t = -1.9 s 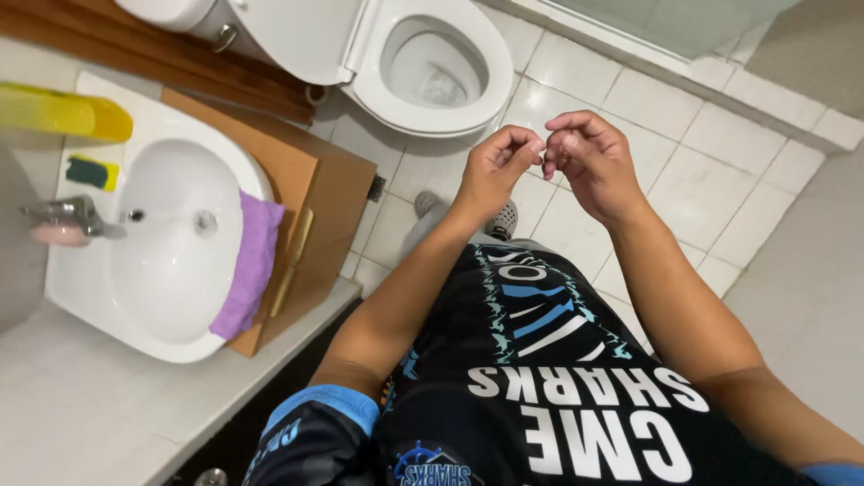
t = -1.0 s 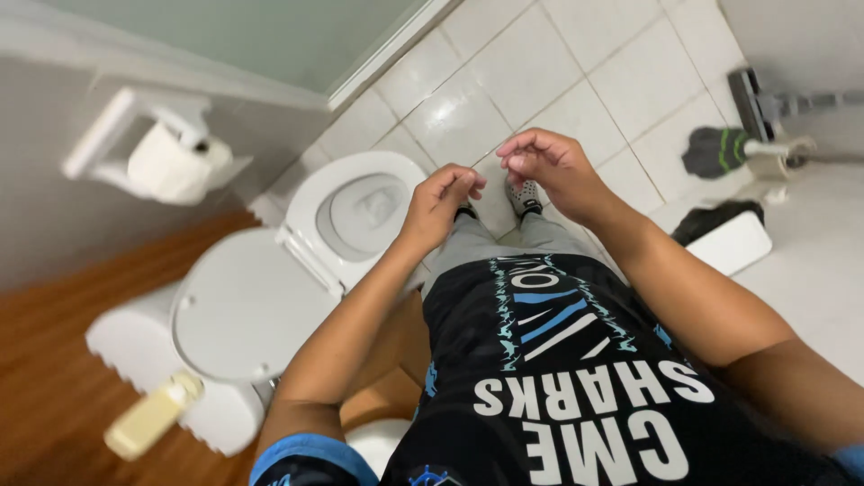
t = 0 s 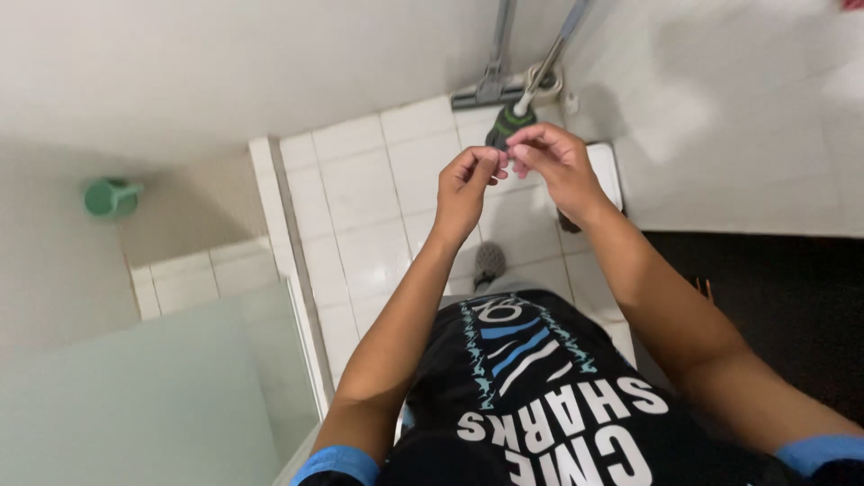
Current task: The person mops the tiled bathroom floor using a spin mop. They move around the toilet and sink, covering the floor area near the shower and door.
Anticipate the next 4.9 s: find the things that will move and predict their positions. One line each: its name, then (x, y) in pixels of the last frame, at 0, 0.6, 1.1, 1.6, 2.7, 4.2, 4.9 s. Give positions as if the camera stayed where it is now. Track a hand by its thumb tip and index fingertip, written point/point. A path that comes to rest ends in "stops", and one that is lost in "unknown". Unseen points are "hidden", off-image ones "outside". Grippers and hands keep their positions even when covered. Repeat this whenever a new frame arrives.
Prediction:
mop with gray-green head and metal handle: (560, 43) (560, 43) (560, 43) (544, 83) (481, 140) (441, 254) (433, 278)
left hand: (492, 155)/(502, 160) (475, 93)/(487, 98) (505, 44)/(504, 54) (500, 19)/(504, 31) (408, 82)/(421, 84) (352, 178)/(358, 186) (385, 260)/(390, 269)
right hand: (519, 147)/(513, 141) (542, 98)/(537, 92) (561, 27)/(585, 19) outside (429, 119)/(443, 125) (345, 218)/(367, 242) (354, 300)/(368, 307)

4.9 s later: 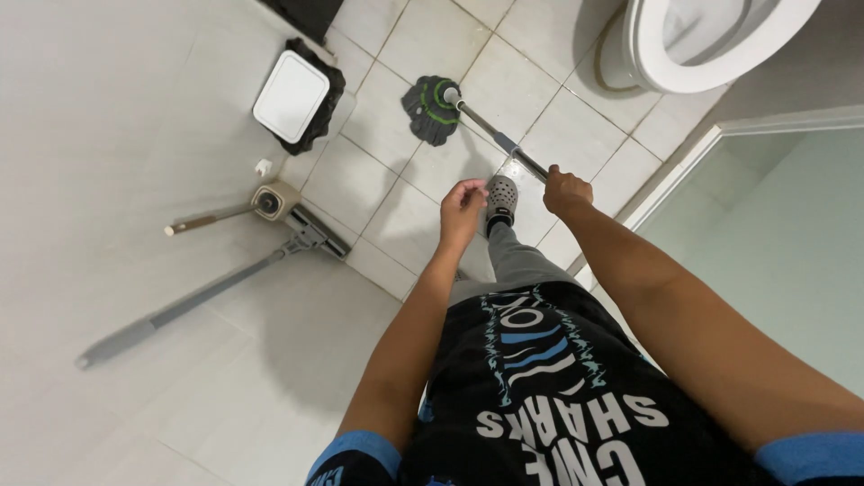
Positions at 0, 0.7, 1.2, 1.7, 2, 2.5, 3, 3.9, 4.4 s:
mop with gray-green head and metal handle: (506, 143) (483, 140) (455, 151) (468, 194) (497, 205) (508, 192) (506, 200) (515, 198) (557, 135)
left hand: (479, 194)/(484, 184) (424, 155)/(430, 147) (380, 129)/(388, 126) (418, 159)/(428, 156) (435, 173)/(444, 170) (462, 245)/(492, 219) (477, 314)/(518, 318) (484, 179)/(490, 173) (499, 48)/(506, 54)
right hand: (555, 191)/(556, 173) (508, 181)/(514, 180) (463, 192)/(467, 196) (474, 237)/(479, 239) (500, 250)/(504, 250) (500, 223)/(506, 218) (494, 241)/(501, 238) (519, 233)/(522, 234) (571, 179)/(589, 175)

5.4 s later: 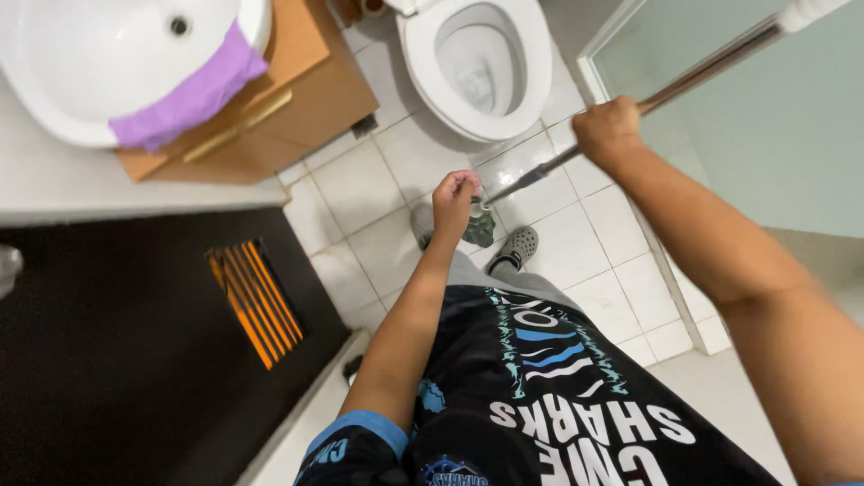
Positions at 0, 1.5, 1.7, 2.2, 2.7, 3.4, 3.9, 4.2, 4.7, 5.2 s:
mop with gray-green head and metal handle: (533, 175) (462, 92) (455, 75) (447, 55) (456, 70) (487, 122) (503, 133) (501, 132) (493, 167) (509, 202)
white toilet lid: hidden outside outside outside outside (479, 27) (472, 64) (477, 66) (502, 70) (502, 70)
left hand: (470, 181)/(475, 178) outside outside outside outside (470, 100)/(477, 86) (474, 140)/(481, 127) (477, 145)/(483, 133) (478, 178)/(484, 171) (475, 230)/(478, 219)
right hand: (591, 128)/(592, 137) (470, 53)/(510, 101) (452, 30)/(493, 78) outside/(485, 57) (457, 21)/(493, 70) (493, 117)/(526, 128) (518, 143)/(539, 133) (511, 145)/(532, 137) (495, 166)/(521, 177) (542, 224)/(542, 208)

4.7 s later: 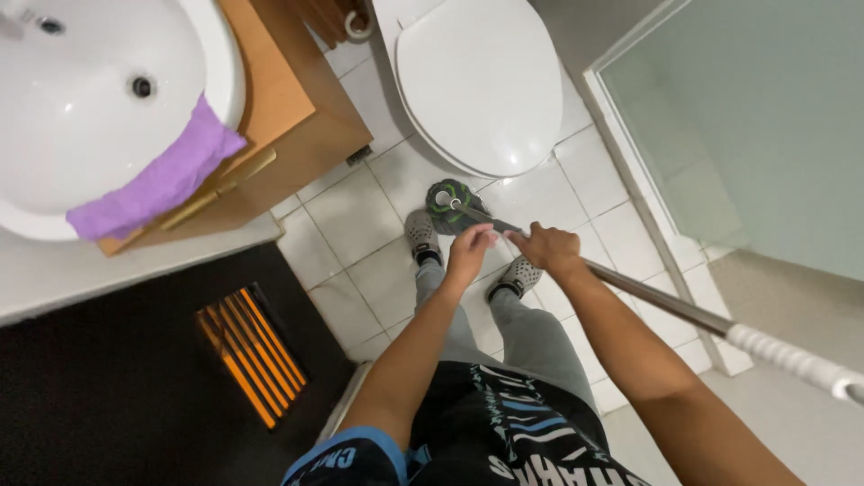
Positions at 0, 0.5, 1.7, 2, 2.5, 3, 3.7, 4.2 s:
mop with gray-green head and metal handle: (505, 228) (522, 256) (549, 364) (561, 359) (529, 362) (408, 316) (372, 292) (465, 334)
left hand: (488, 235)/(494, 225) (489, 296)/(491, 283) (534, 427)/(530, 417) (545, 431)/(545, 425) (513, 399)/(516, 398) (413, 417)/(419, 412) (399, 404)/(403, 402) (457, 396)/(459, 392)
right hand: (508, 231)/(535, 235) (559, 280)/(557, 261) (606, 381)/(604, 360) (631, 380)/(626, 357) (593, 386)/(581, 363) (450, 343)/(449, 323) (417, 318)/(417, 301) (520, 374)/(517, 353)

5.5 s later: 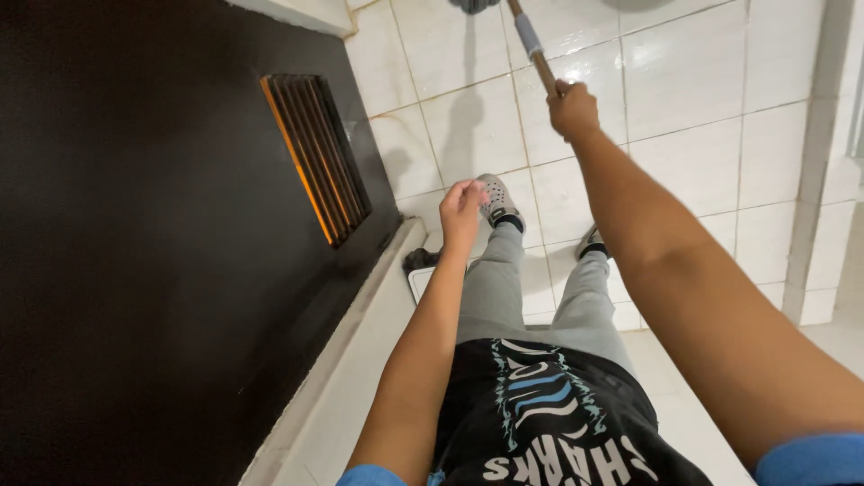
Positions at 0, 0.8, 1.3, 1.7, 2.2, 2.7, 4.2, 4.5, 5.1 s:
mop with gray-green head and metal handle: (528, 35) (648, 196) (667, 207) (587, 87) (559, 61) (580, 163) (549, 42) (630, 43) (670, 195)
left hand: (476, 183)/(482, 185) (598, 243)/(604, 239) (596, 242)/(601, 237) (537, 227)/(542, 222) (496, 220)/(500, 216) (519, 248)/(520, 244) (442, 213)/(446, 206) (475, 208)/(480, 203) (555, 232)/(559, 226)
right hand: (553, 95)/(562, 89) (688, 268)/(688, 247) (707, 273)/(701, 254) (626, 137)/(636, 130) (590, 124)/(594, 105) (637, 233)/(634, 202) (571, 89)/(576, 89) (652, 124)/(664, 100) (711, 277)/(715, 253)

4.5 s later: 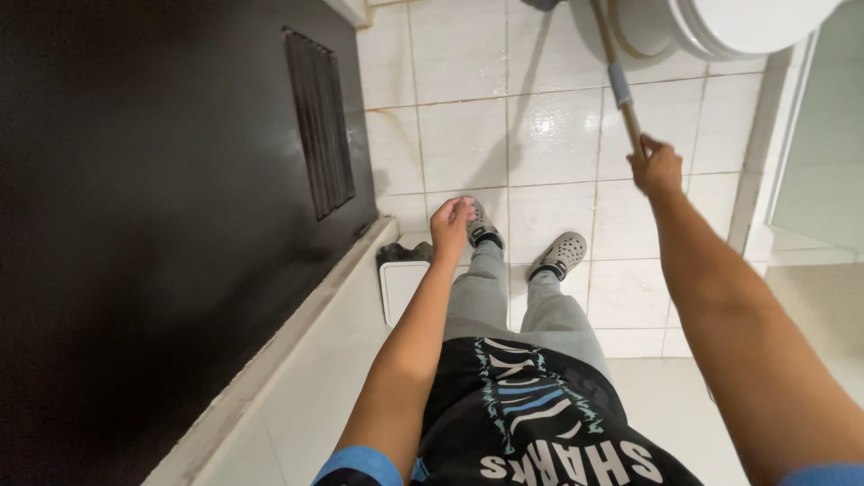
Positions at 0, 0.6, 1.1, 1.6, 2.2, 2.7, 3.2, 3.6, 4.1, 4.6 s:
mop with gray-green head and metal handle: (620, 84) (638, 219) (607, 188) (552, 60) (602, 203) (636, 246) (572, 86) (592, 68) (676, 180) outside
left hand: (466, 202)/(471, 199) (537, 237)/(540, 232) (523, 235)/(526, 231) (465, 167)/(470, 166) (521, 211)/(516, 211) (542, 238)/(544, 240) (487, 186)/(489, 187) (483, 176)/(487, 176) (556, 184)/(561, 185) (711, 206)/(709, 212)
right hand: (629, 156)/(641, 138) (664, 296)/(668, 277) (638, 246)/(636, 228) (571, 121)/(582, 116) (623, 282)/(627, 265) (651, 318)/(652, 297) (577, 147)/(584, 139) (607, 129)/(618, 124) (713, 250)/(713, 238) outside

